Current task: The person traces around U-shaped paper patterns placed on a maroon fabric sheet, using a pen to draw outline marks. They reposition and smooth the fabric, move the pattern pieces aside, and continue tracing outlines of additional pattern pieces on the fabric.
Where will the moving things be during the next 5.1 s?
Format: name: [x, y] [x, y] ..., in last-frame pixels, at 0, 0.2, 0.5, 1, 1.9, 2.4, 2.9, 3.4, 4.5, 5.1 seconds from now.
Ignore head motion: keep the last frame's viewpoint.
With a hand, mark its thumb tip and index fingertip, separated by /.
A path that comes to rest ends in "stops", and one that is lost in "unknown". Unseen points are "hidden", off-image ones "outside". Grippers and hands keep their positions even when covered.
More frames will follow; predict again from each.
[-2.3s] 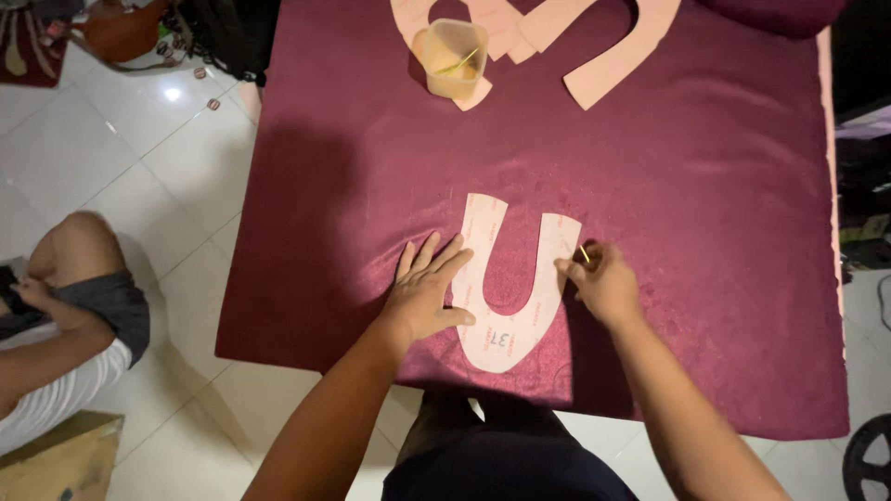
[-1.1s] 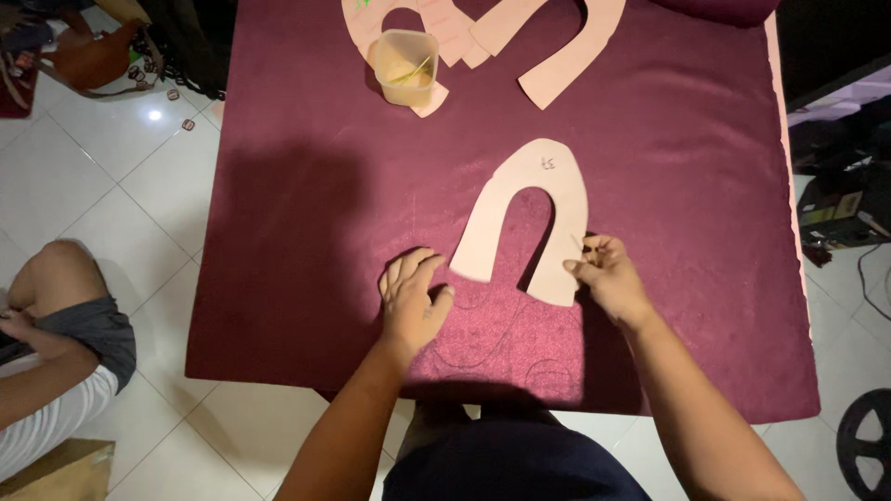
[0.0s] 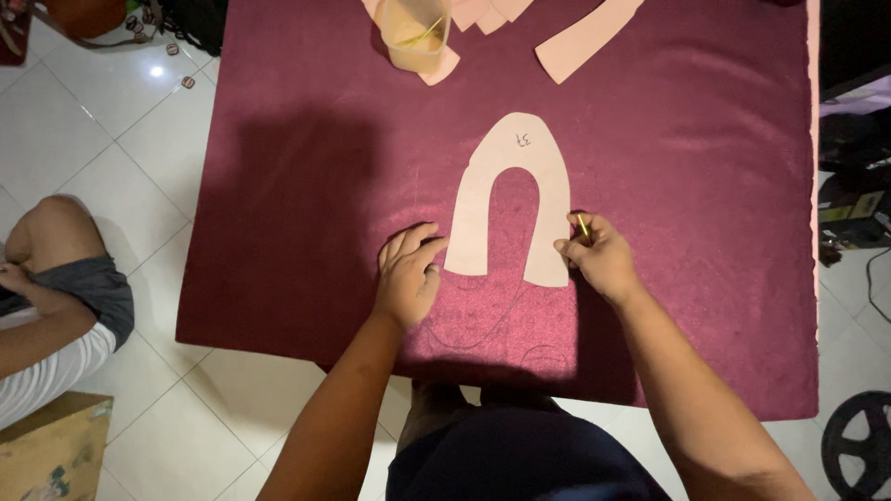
left hand: [431, 267]/[444, 239] [424, 265]/[442, 241] [430, 267]/[447, 246] [448, 273]/[448, 248] [448, 273]/[448, 249] [450, 274]/[451, 244] [449, 276]/[450, 248] [451, 274]/[452, 244] [434, 265]/[449, 238] [449, 270]/[449, 240]
right hand: [554, 239]/[563, 217] [555, 241]/[566, 218] [558, 242]/[568, 218] [558, 241]/[569, 219] [558, 241]/[568, 228] [560, 246]/[577, 217] [553, 253]/[570, 216] [555, 255]/[571, 221] [548, 247]/[572, 248] [546, 246]/[571, 248]

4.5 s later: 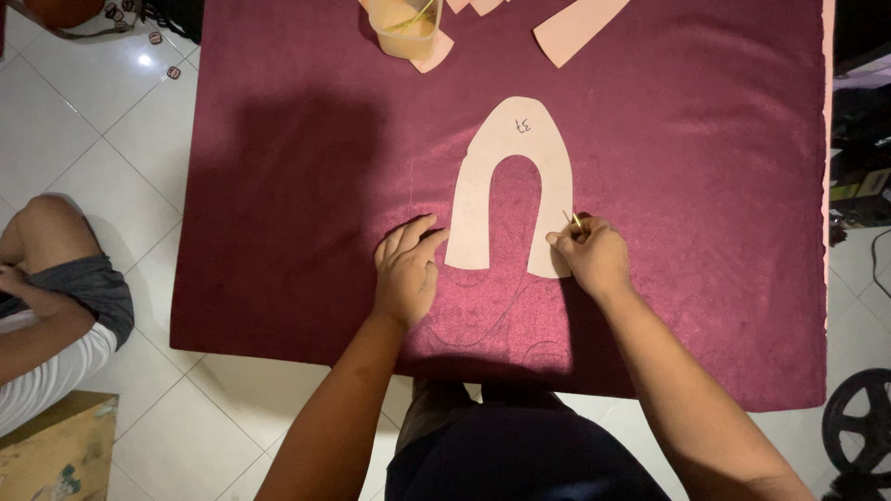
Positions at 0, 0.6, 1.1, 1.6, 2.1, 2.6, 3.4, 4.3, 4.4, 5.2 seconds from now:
thin yellow pen: [575, 221] [574, 222] [582, 227] [579, 227] [575, 227] [580, 217] [455, 237] [454, 241] stops
left hand: [430, 260]/[445, 231] [446, 265]/[445, 233] [444, 264]/[445, 234] [442, 267]/[448, 236] [537, 258]/[503, 206] [542, 255]/[502, 203] [521, 251]/[505, 201] [523, 240]/[508, 199] [528, 256]/[520, 223] [525, 245]/[506, 205]
right hand: [548, 238]/[572, 239] [546, 237]/[571, 239] [569, 232]/[572, 238] [554, 243]/[575, 220] [553, 246]/[570, 209] [560, 232]/[571, 212] [456, 236]/[453, 238] [453, 244]/[451, 241] [457, 241]/[455, 237] [458, 255]/[452, 247]

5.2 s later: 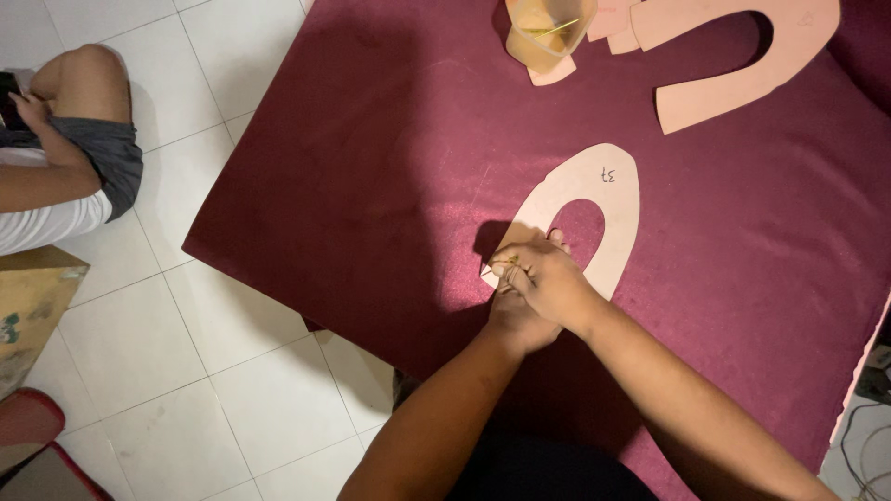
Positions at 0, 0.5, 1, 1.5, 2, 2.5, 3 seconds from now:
thin yellow pen: [501, 264] [499, 263] [502, 262] [502, 256] [533, 214] [557, 188] [575, 160]
left hand: [562, 288]/[561, 243] [565, 295]/[562, 252] [560, 298]/[560, 261] [564, 306]/[565, 266] [577, 313]/[559, 257] [577, 313]/[560, 244] [560, 305]/[565, 218]
right hand: [499, 272]/[495, 263] [503, 273]/[494, 261] [501, 273]/[497, 263] [508, 261]/[507, 258] [525, 222]/[535, 219] [547, 184]/[555, 185] [566, 166]/[569, 166]

